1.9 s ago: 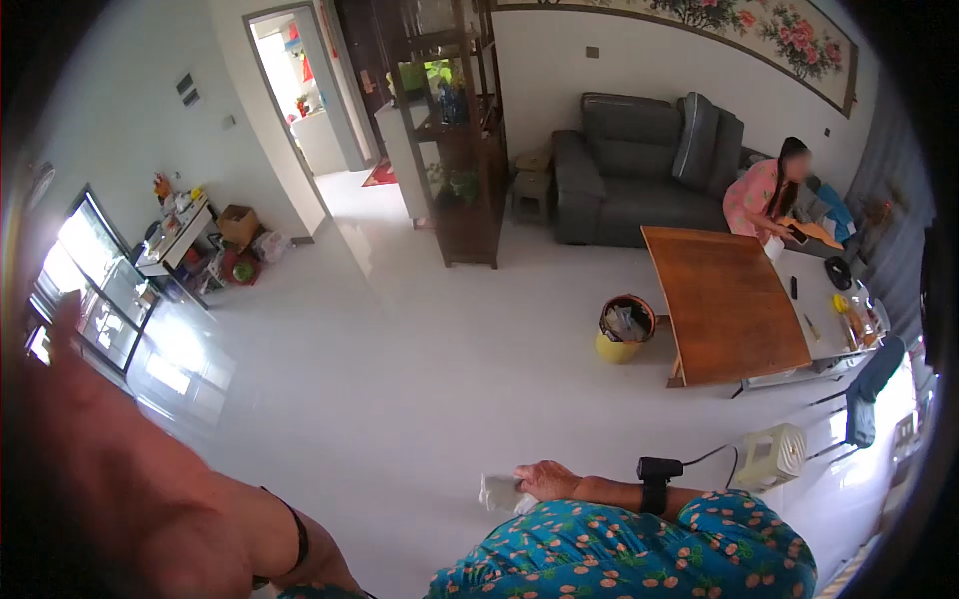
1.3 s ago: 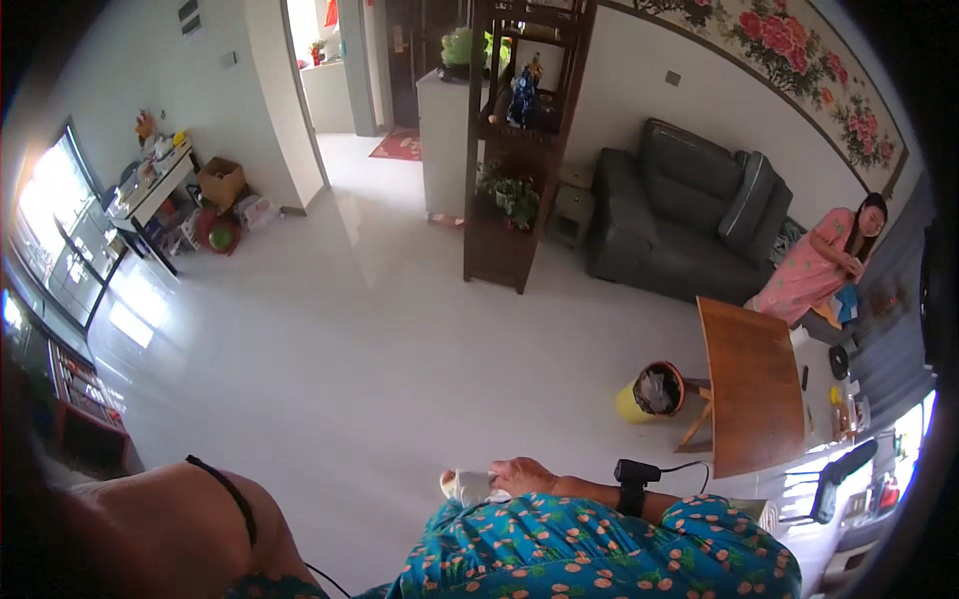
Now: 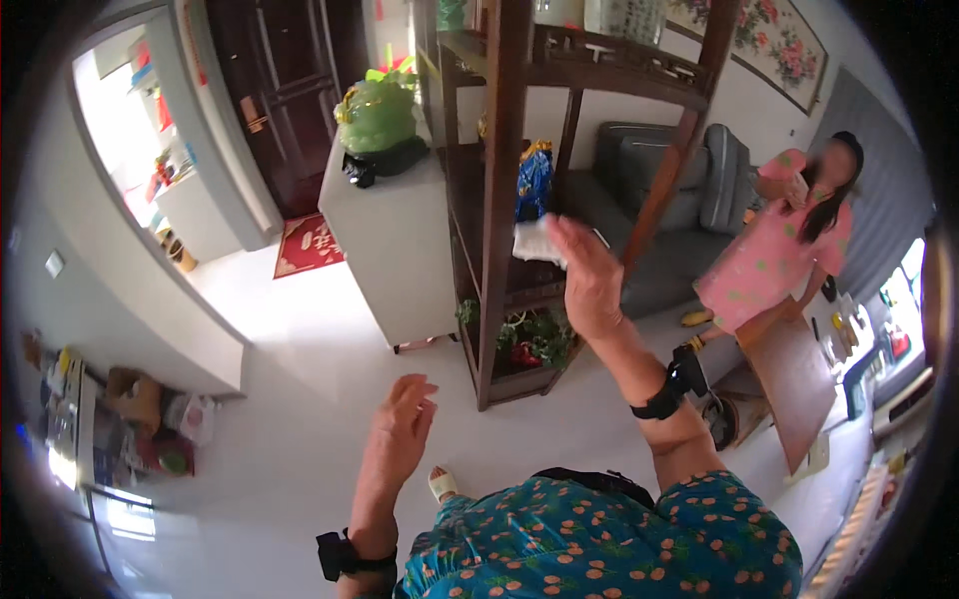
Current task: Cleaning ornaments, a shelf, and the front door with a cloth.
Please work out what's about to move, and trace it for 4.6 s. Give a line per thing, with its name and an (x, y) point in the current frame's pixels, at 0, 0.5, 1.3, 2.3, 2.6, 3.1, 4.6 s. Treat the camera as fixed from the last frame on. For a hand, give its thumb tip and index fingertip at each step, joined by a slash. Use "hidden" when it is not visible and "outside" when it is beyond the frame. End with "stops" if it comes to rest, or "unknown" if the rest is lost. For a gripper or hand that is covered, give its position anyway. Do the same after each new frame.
white cloth: (535, 243) (517, 126) (520, 338) (663, 212) (648, 266) (613, 301) (493, 347)
left hand: (429, 403)/(432, 389) (434, 277)/(441, 266) (522, 162)/(508, 132) (524, 139)/(511, 141) (526, 136)/(512, 147) (526, 134)/(514, 151) (577, 157)/(535, 147)
right hand: (571, 250)/(557, 220) (497, 158)/(501, 122) (518, 346)/(519, 340) (668, 230)/(682, 202) (651, 280)/(669, 255) (615, 316)/(627, 293) (490, 338)/(488, 333)

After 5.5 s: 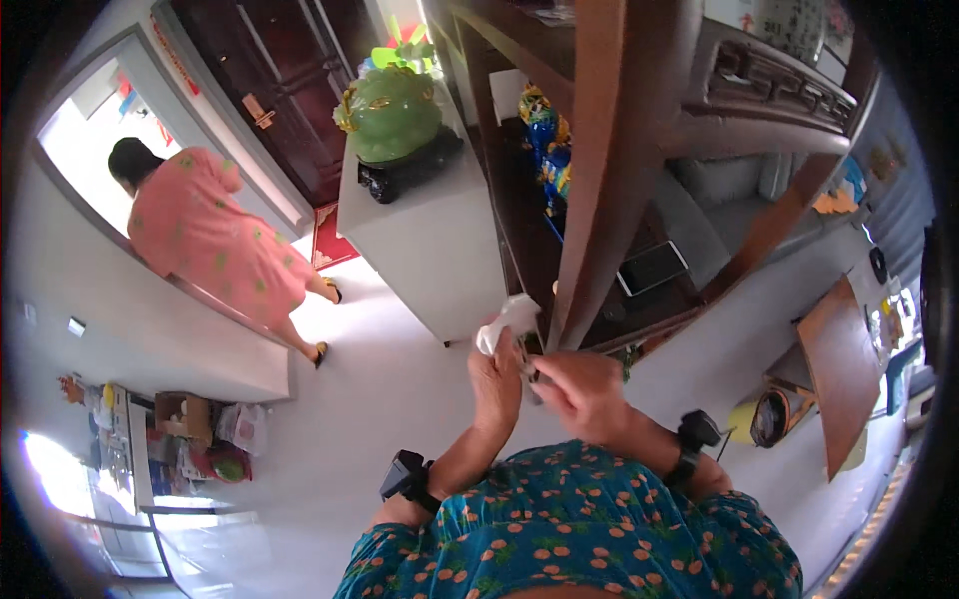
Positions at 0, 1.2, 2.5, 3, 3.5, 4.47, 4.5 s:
white cloth: (509, 320) (461, 105) (519, 219) (541, 284) (507, 199) (655, 156) (651, 152)
left hand: (509, 329)/(509, 310) (450, 134)/(429, 72) (506, 225)/(523, 200) (528, 301)/(543, 270) (491, 180)/(506, 154) (626, 172)/(654, 105) (632, 183)/(662, 109)
right hand: (539, 387)/(535, 362) (617, 338)/(632, 312) (609, 347)/(623, 321) (605, 344)/(622, 317) (608, 340)/(626, 317) (601, 336)/(629, 311) (601, 336)/(624, 312)

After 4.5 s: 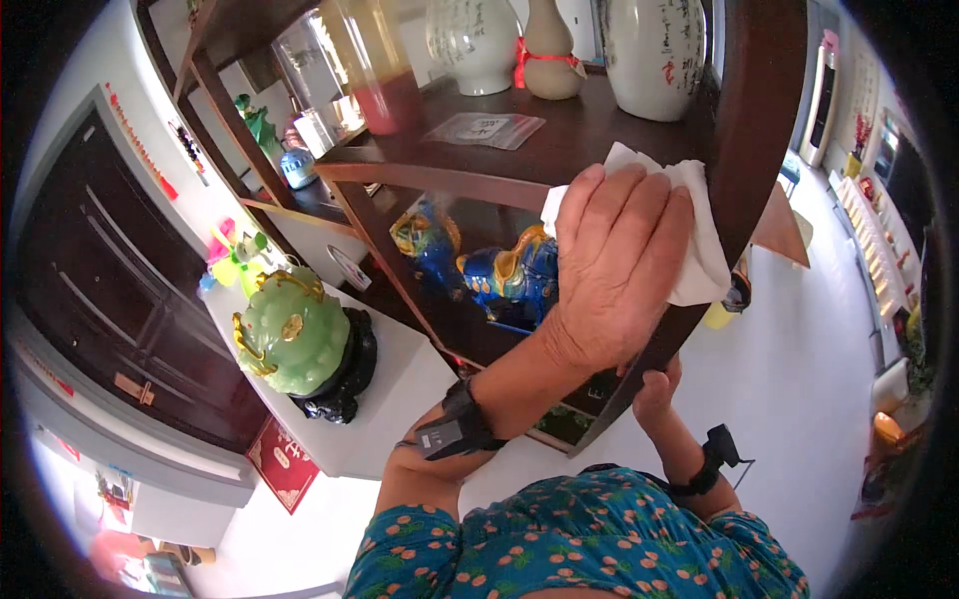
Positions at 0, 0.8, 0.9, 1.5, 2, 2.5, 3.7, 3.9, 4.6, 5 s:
white cloth: (682, 232) (364, 151) (430, 144) (686, 220) (429, 330) (402, 354) (380, 396) (373, 411) (369, 439) (367, 434)
left hand: (669, 260)/(683, 197) (356, 162)/(358, 149) (436, 154)/(424, 138) (688, 277)/(703, 208) (429, 348)/(422, 313) (421, 340)/(414, 326) (389, 429)/(388, 402) (368, 444)/(365, 424) (357, 461)/(351, 439) (364, 465)/(356, 445)
right hand: (653, 367)/(640, 338) (656, 362)/(640, 337) (667, 359)/(649, 336) (675, 350)/(663, 320) (668, 356)/(649, 334) (672, 357)/(650, 342) (671, 361)/(649, 337) (668, 355)/(650, 332) (492, 443)/(486, 414) (379, 475)/(352, 452)

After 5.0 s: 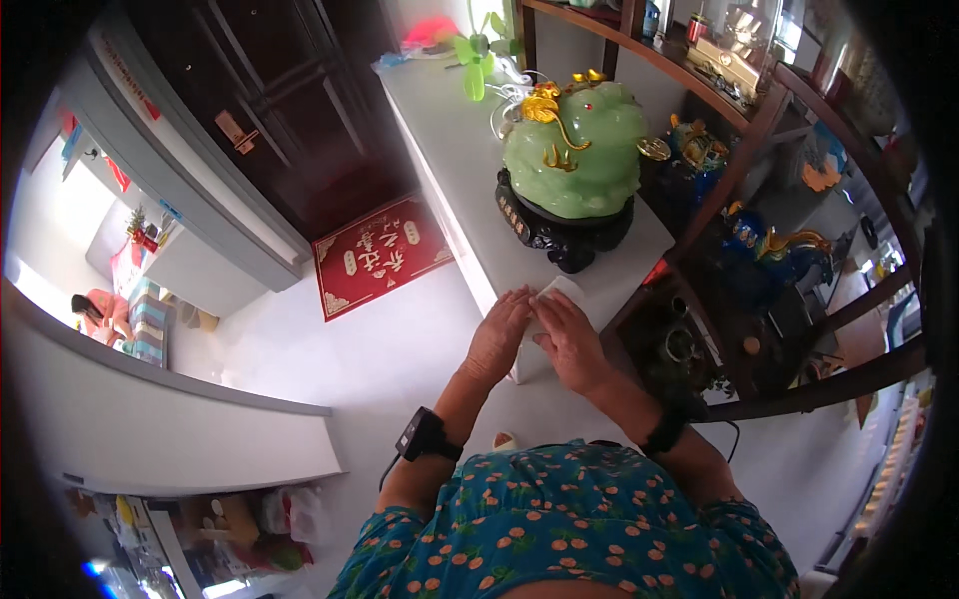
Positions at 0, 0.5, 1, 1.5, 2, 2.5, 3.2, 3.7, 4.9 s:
white cloth: (556, 295) (548, 291) (498, 274) (510, 277) (510, 270) (521, 276) (519, 283) (485, 215) (583, 177)
left hand: (525, 325)/(533, 300) (488, 335)/(497, 323) (454, 362)/(463, 368) (412, 398)/(420, 403) (403, 386)/(411, 391) (400, 242)/(405, 244) (451, 163)/(455, 161) (461, 177)/(462, 176) (460, 178)/(459, 176)
right hand: (537, 344)/(531, 305) (533, 319)/(521, 298) (496, 286)/(485, 257) (504, 294)/(500, 251) (512, 301)/(502, 257) (514, 321)/(511, 277) (492, 325)/(510, 279) (451, 232)/(472, 204) (555, 183)/(573, 175)

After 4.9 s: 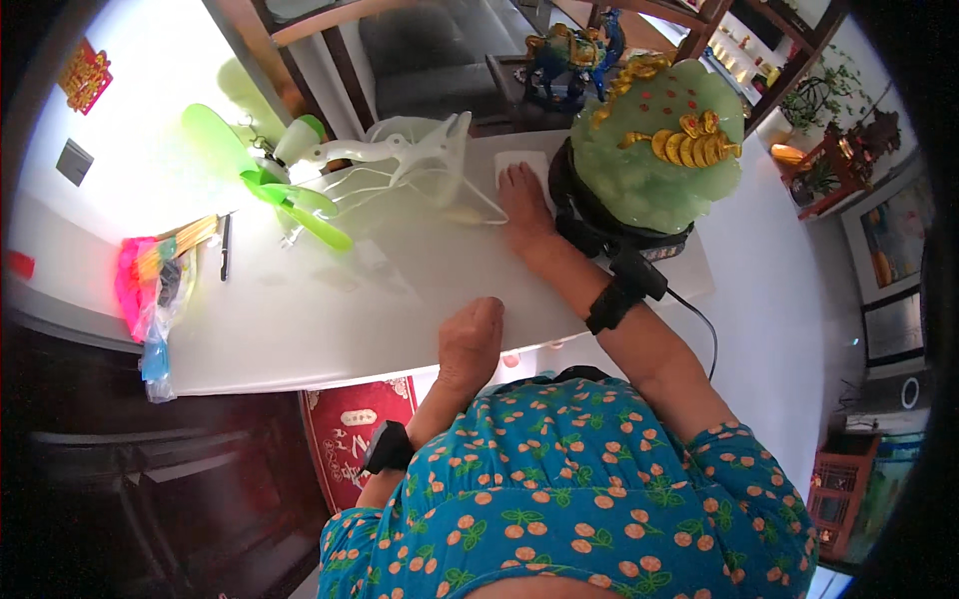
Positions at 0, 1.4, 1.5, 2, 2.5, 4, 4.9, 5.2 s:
white cloth: (521, 168) (627, 287) (647, 286) (691, 229) (686, 213) (672, 224) (684, 208) (676, 213)
green jade toad ornament with gold trim: (658, 147) (658, 147) (658, 147) (658, 147) (655, 136) (646, 148) (629, 145) (635, 146)
left hand: (496, 313)/(494, 314) (482, 315)/(482, 316) (481, 316)/(480, 317) (480, 297)/(482, 296) (611, 260)/(636, 227) (547, 189)/(556, 168) (575, 209)/(525, 144) (589, 224)/(531, 159)
right hand: (508, 202)/(503, 177) (632, 300)/(629, 285) (652, 286)/(653, 271) (699, 230)/(708, 213) (692, 209)/(698, 190) (683, 208)/(691, 195) (696, 187)/(699, 185) (690, 190)/(689, 187)

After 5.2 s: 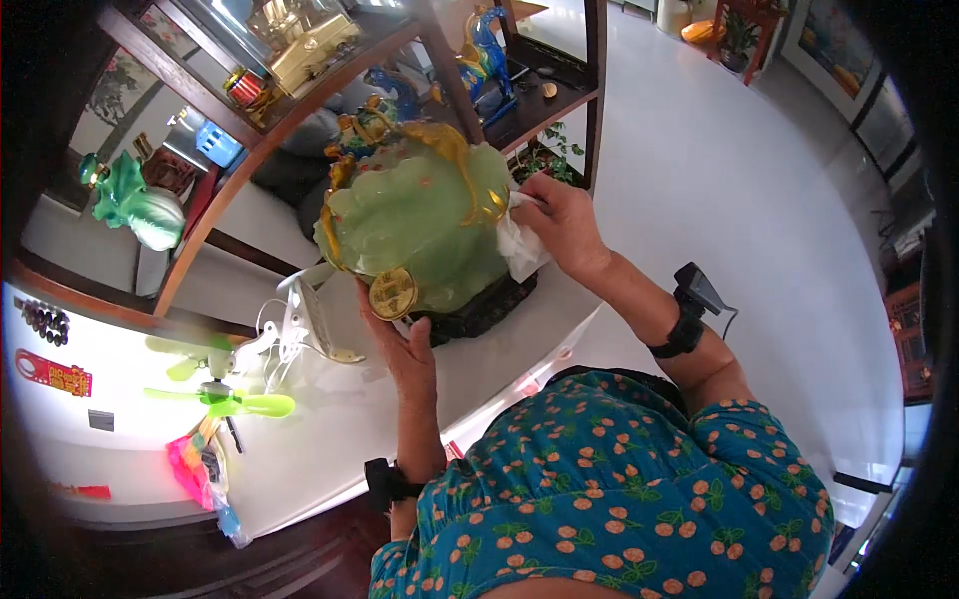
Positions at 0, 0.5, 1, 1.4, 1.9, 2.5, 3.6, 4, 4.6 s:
white cloth: (520, 240) (532, 178) (484, 193) (369, 205) (405, 174) (433, 100) hidden hidden (544, 261)
green jade toad ornament with gold trim: (420, 220) (421, 223) (421, 227) (429, 234) (438, 221) (449, 214) (449, 220) (441, 220) (442, 210)
left hand: (430, 314)/(359, 285) (419, 304)/(373, 276) (444, 300)/(377, 274) (445, 296)/(392, 266) (450, 293)/(395, 260) (403, 302)/(388, 286) (402, 310)/(400, 300) (395, 304)/(394, 294) (400, 297)/(390, 279)
right hand: (521, 207)/(525, 200) (538, 152)/(545, 149) (518, 216)/(485, 200) (396, 207)/(357, 203) (415, 165)/(384, 160) (425, 85)/(404, 92) (452, 146)/(440, 143) (504, 177)/(490, 171) (554, 244)/(537, 227)

